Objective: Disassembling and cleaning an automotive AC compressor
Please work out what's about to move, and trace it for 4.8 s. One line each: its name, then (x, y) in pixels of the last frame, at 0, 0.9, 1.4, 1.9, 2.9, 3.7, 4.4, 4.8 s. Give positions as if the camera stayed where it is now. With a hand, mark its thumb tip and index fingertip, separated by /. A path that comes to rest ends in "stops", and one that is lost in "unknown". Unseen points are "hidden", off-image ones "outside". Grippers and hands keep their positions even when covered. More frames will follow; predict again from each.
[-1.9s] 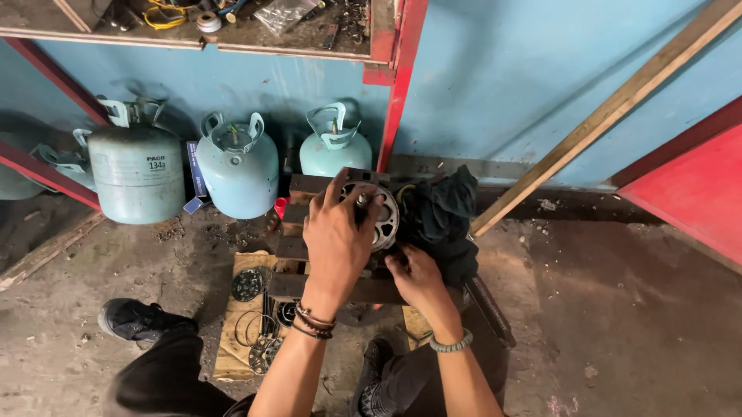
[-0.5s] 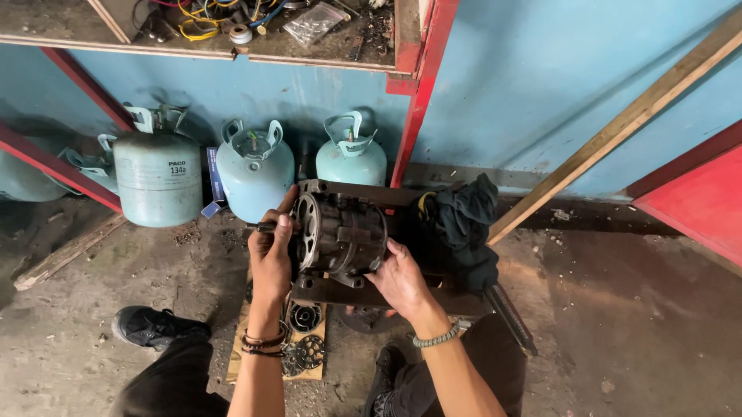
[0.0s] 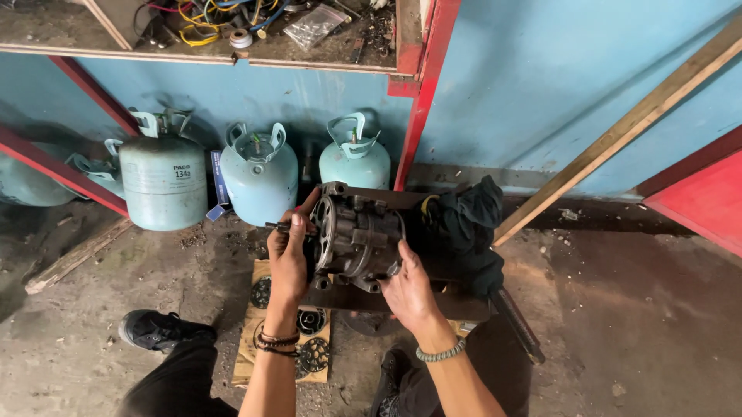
metal AC compressor body: (357, 240) (377, 240) (379, 242) (382, 245) (402, 227) (413, 224) (405, 225) (401, 229)
left hand: (295, 216)/(310, 237) (317, 216)/(352, 211) (332, 224)/(359, 221) (343, 234)/(368, 229) (368, 240)/(393, 234) (369, 237)/(400, 235) (362, 268)/(397, 254) (381, 274)/(400, 276)
right hand: (400, 239)/(376, 227) (381, 285)/(445, 214) (388, 300)/(430, 211) (376, 303)/(419, 205) (407, 261)/(435, 186) (423, 260)/(446, 187) (410, 255)/(425, 184) (401, 262)/(418, 190)

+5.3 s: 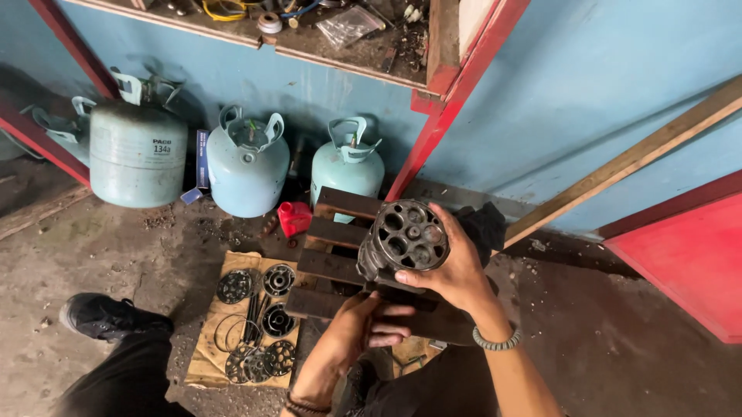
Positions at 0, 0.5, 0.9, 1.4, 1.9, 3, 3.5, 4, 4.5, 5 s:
metal AC compressor body: (403, 241) (400, 241) (399, 242) (418, 237) stops
dark cloth rag: (483, 229) (483, 229) (483, 229) (483, 229) (487, 247) (406, 295) (448, 309) (416, 314) (426, 316) (420, 320)
red-handled claw hammer: (495, 342) (495, 342) (495, 342) (498, 342) hidden (538, 288) (551, 281) (460, 309) (466, 312) (460, 313)
left hand: (374, 295)/(392, 297) (352, 310)/(367, 314) (388, 261)/(372, 210) (402, 266)/(395, 228) (492, 302)/(501, 279) (363, 294)/(358, 259) (373, 275)/(362, 235) (375, 283)/(387, 249) (369, 283)/(380, 251) (365, 286)/(374, 257)
right hand: (402, 278)/(429, 206) (395, 286)/(425, 208) (472, 260)/(492, 230) (485, 312)/(495, 297) (493, 328)/(504, 300) (519, 321)/(534, 300) (552, 349)/(557, 344) (510, 368)/(523, 339) (513, 373)/(522, 343) (509, 380)/(522, 352)

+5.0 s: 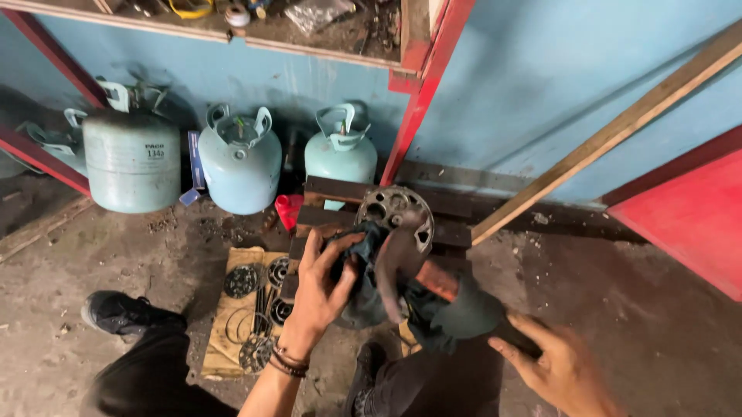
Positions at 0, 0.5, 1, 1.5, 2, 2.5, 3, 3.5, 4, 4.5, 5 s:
dark cloth rag: (406, 295) (414, 295) (423, 301) (410, 296) (402, 299) (404, 290) (404, 286) (395, 278) (395, 280) (426, 301) (393, 240)
red-handled claw hammer: (452, 290) (488, 303) (480, 310) (474, 305) (466, 306) (469, 296) (474, 276) (455, 278) (451, 286) (513, 290) (510, 246)
left hand: (353, 266)/(360, 237) (327, 278)/(339, 268) (376, 267)/(368, 256) (369, 245)/(360, 223) (364, 246)/(353, 231) (364, 244)/(354, 233) (366, 238)/(367, 221) (356, 213)/(352, 208) (355, 214)/(350, 207) (364, 289)/(368, 283) (399, 169)/(396, 155)
right hand: (501, 351)/(514, 324) (522, 370)/(506, 373) (513, 375)/(501, 380) (516, 374)/(496, 356) (513, 372)/(493, 366) (519, 362)/(495, 354) (520, 341)/(492, 337) (498, 339)/(474, 336) (496, 348)/(472, 343) (554, 360)/(515, 350) (543, 304)/(507, 301)

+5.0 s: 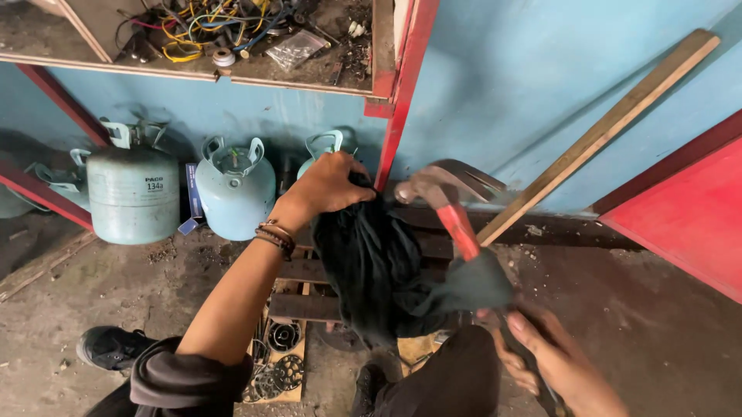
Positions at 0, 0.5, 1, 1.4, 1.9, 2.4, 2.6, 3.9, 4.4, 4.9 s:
dark cloth rag: (373, 264) (374, 265) (371, 268) (374, 272) (379, 268) (472, 316) (468, 273) hidden hidden (316, 391)
red-handled claw hammer: (478, 262) (456, 254) (450, 254) (453, 258) (487, 265) (496, 269) (486, 249) (430, 248) (426, 254) (422, 261)
left hand: (367, 197)/(366, 184) (363, 197)/(360, 197) (361, 201)/(359, 200) (362, 205)/(360, 203) (363, 197)/(366, 186) (468, 299)/(467, 288) (460, 264)/(454, 250) unknown
right hand: (512, 316)/(481, 316) (483, 297)/(465, 306) (485, 296)/(467, 309) (484, 295)/(466, 311) (521, 315)/(489, 317) (503, 342)/(495, 328) (475, 300)/(471, 299) (429, 284)/(440, 273) (430, 288)/(442, 276) (387, 361)/(372, 315)

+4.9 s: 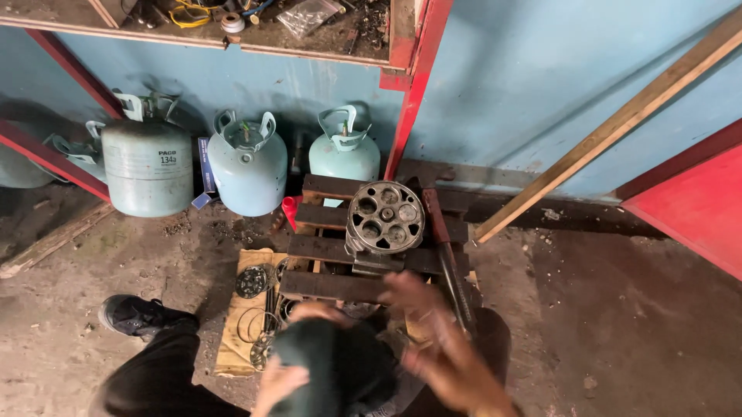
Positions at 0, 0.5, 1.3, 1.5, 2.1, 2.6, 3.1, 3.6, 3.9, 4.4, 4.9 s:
dark cloth rag: (330, 365) (328, 347) (403, 327) (420, 319) (363, 194) (387, 210) (370, 249) (406, 201) (416, 206) (402, 185) (410, 179)
left hand: (337, 382)/(351, 331) (271, 293)/(289, 307) (370, 325)/(375, 310) (405, 327)/(404, 279) (401, 282)/(346, 204) (397, 268)/(359, 204) (384, 261)/(350, 203) (392, 272)/(356, 206) stops
right hand: (403, 339)/(388, 292) (416, 357)/(418, 348) (439, 342)/(439, 267) (421, 360)/(433, 289) (364, 215)/(365, 193) (383, 222)/(377, 192) (390, 293)/(373, 260) (422, 227)/(403, 215) (429, 204)/(409, 187) (419, 203)/(394, 192) (419, 192)/(400, 193)

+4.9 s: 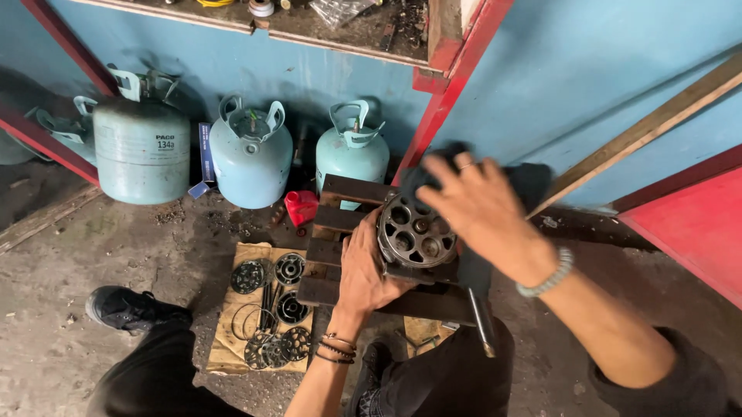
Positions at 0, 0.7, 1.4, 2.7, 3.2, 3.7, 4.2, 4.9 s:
dark cloth rag: (446, 185) (460, 235) (460, 263) (414, 231) (406, 240) (442, 238) (451, 256) (456, 248)
right hand: (455, 200)/(435, 199) (488, 241)/(453, 228) (470, 293)/(463, 262) (426, 274)/(417, 244) (431, 275)/(406, 248) (451, 254)/(422, 227) (438, 233)/(412, 214) (443, 217)/(414, 200)

